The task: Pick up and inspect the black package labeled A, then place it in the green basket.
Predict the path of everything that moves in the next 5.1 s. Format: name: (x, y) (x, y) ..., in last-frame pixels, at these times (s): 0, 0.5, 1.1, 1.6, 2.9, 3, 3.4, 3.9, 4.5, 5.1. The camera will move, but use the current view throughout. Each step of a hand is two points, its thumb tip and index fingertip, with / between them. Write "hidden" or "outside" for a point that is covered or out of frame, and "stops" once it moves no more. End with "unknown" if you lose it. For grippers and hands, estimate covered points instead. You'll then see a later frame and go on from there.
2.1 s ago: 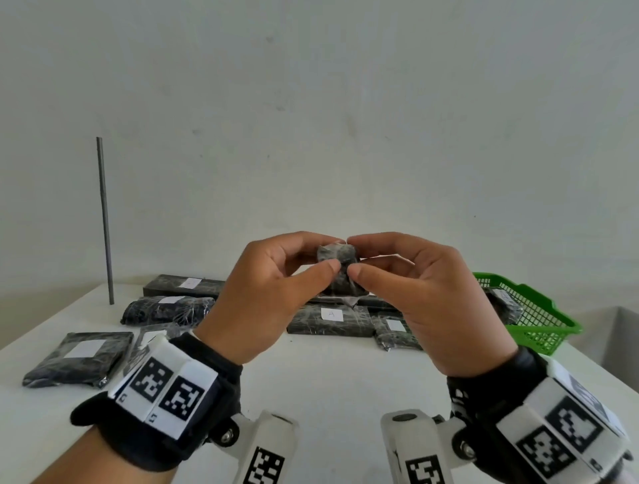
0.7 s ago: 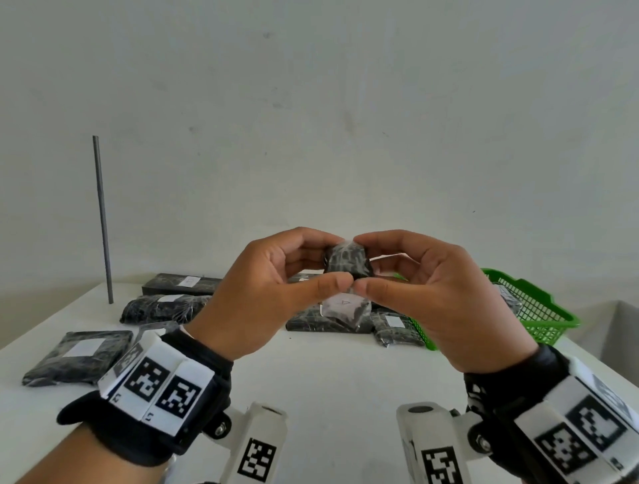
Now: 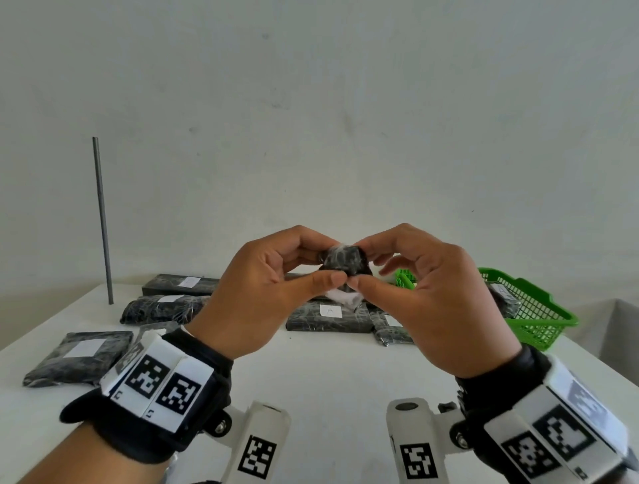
small narrow black package labeled A: (345, 269) (342, 306) (384, 282) (476, 275) (472, 313) (468, 313) (465, 313) (465, 301) stops
left hand: (338, 279)/(338, 256) (331, 271)/(337, 260) (351, 276)/(357, 302) (434, 271)/(424, 282) (435, 304)/(434, 298) (436, 304)/(435, 299) (437, 303)/(437, 300) (437, 302)/(436, 297) (441, 302)/(432, 301) (293, 325)/(287, 312)
right hand: (349, 277)/(349, 259) (348, 287)/(339, 274) (419, 270)/(421, 262) (498, 266)/(501, 261) (461, 302)/(457, 299) (460, 308)/(453, 300) (462, 305)/(452, 296) (464, 298)/(465, 295) (448, 270)/(460, 276) (301, 369)/(319, 374)

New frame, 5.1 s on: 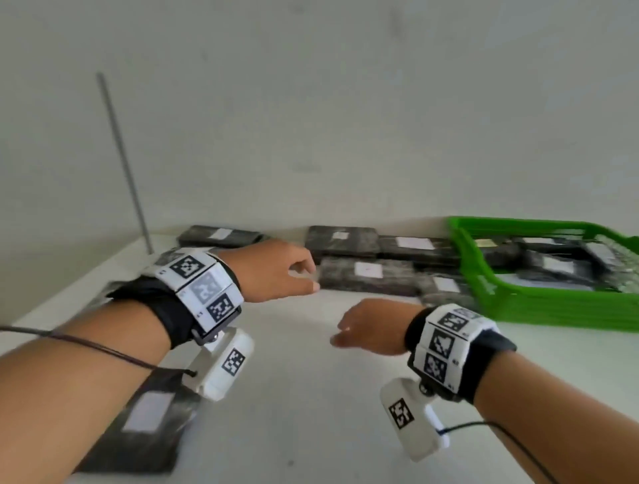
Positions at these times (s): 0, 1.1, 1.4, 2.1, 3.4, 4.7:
flat square black package labeled A: (145, 419) (262, 305) (323, 241) (335, 232) (334, 231) (328, 213)
left hand: (319, 288)/(314, 272) (262, 279)/(252, 247) (309, 219)/(316, 220) (336, 179)/(340, 210) (332, 180)/(331, 210) (309, 178)/(317, 216)
right hand: (329, 335)/(352, 340) (313, 277)/(312, 274) (379, 211)/(364, 220) (362, 183)/(361, 204) (364, 173)/(370, 201) (377, 170)/(372, 213)

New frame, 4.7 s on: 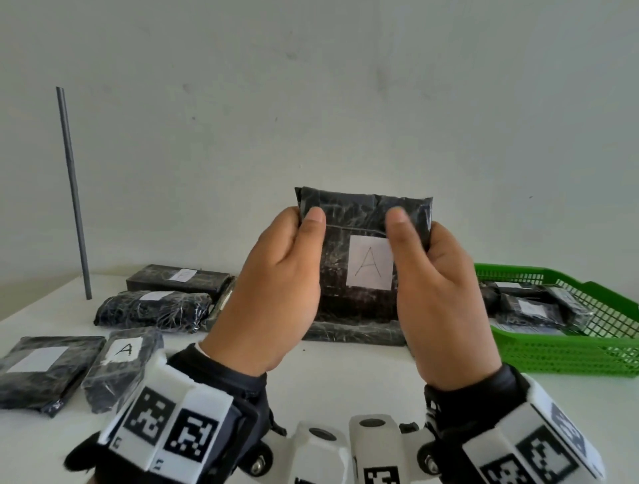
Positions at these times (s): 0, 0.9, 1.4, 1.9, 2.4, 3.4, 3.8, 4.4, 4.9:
flat square black package labeled A: (363, 254) (368, 249) (368, 235) (368, 240) (372, 240) (361, 246) (368, 244) (363, 240) (359, 240)
left hand: (320, 213)/(325, 257) (327, 215)/(315, 260) (331, 220)/(340, 214) (335, 230)/(352, 213) (351, 241)/(363, 214) (335, 265)/(352, 227) (350, 281)/(362, 224) (327, 279)/(349, 221) (323, 263)/(344, 226)
right hand: (398, 208)/(385, 255) (394, 214)/(383, 242) (418, 223)/(391, 230) (386, 222)/(378, 232) (370, 237)/(384, 222) (378, 256)/(373, 222) (360, 259)/(373, 218) (393, 279)/(378, 216) (376, 270)/(376, 214)

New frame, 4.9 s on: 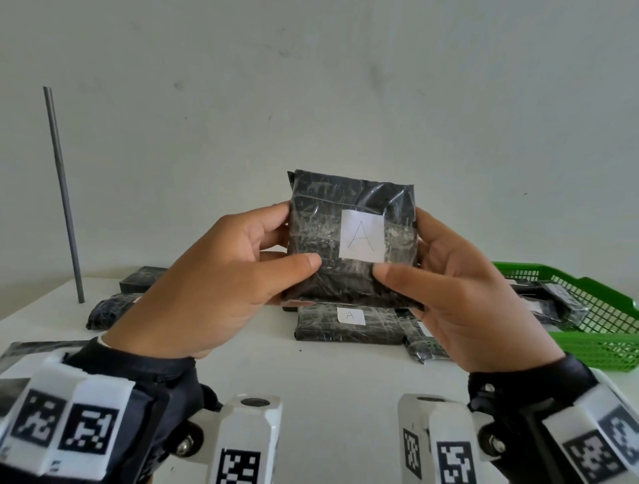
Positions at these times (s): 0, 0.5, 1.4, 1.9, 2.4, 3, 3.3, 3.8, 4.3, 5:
flat square black package labeled A: (351, 239) (338, 262) (360, 246) (357, 250) (354, 258) (360, 266) (358, 271) (352, 260) (360, 258) (361, 249)
left hand: (315, 263)/(337, 226) (293, 230)/(292, 259) (358, 216)/(334, 258) (325, 213)/(348, 230) (331, 205)/(350, 225) (352, 207)/(368, 247) (354, 211)/(361, 251) (308, 195)/(315, 234) (321, 217)/(297, 265) (341, 223)/(337, 235)
right hand: (370, 270)/(369, 212) (388, 296)/(345, 205) (370, 230)/(378, 259) (391, 230)/(393, 251) (392, 221)/(386, 251) (373, 225)/(373, 236) (371, 226)/(371, 235) (406, 213)/(406, 266) (406, 210)/(413, 271) (375, 227)/(368, 232)

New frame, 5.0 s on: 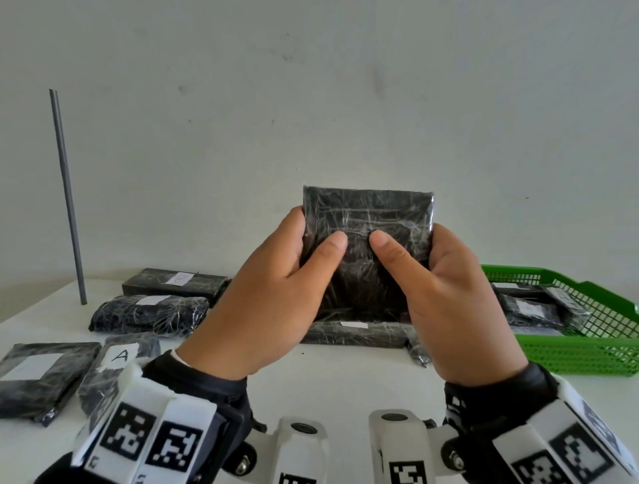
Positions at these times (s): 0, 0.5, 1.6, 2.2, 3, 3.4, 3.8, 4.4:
flat square black package labeled A: (366, 252) (369, 251) (360, 235) (357, 226) (336, 237) (358, 253) (358, 242) (375, 249)
left hand: (348, 228)/(342, 239) (365, 244)/(363, 206) (340, 233)/(320, 167) (330, 243)/(311, 168) (303, 251)/(321, 236) (336, 251)/(349, 244) (336, 211)/(346, 228) (355, 237)/(366, 245)
right hand: (381, 231)/(373, 236) (375, 230)/(374, 237) (383, 238)/(375, 226) (384, 247)/(377, 213) (372, 302)/(363, 193) (375, 270)/(359, 240) (368, 250)/(371, 247) (376, 243)/(384, 258)

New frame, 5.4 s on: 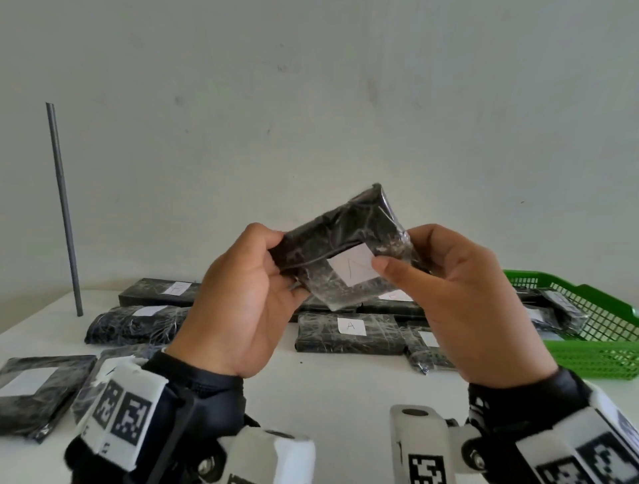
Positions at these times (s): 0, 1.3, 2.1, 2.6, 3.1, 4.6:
flat square black package labeled A: (344, 250) (363, 260) (364, 261) (361, 266) (359, 246) (353, 264)
left hand: (285, 241)/(318, 239) (330, 228)/(327, 265) (363, 237)/(345, 255) (320, 238)/(326, 265) (321, 236)/(350, 237) (294, 245)/(337, 262)
right hand: (379, 259)/(383, 253) (385, 234)/(398, 261) (374, 233)/(384, 263) (391, 232)/(415, 273) (396, 248)/(381, 239) (402, 241)/(406, 269)

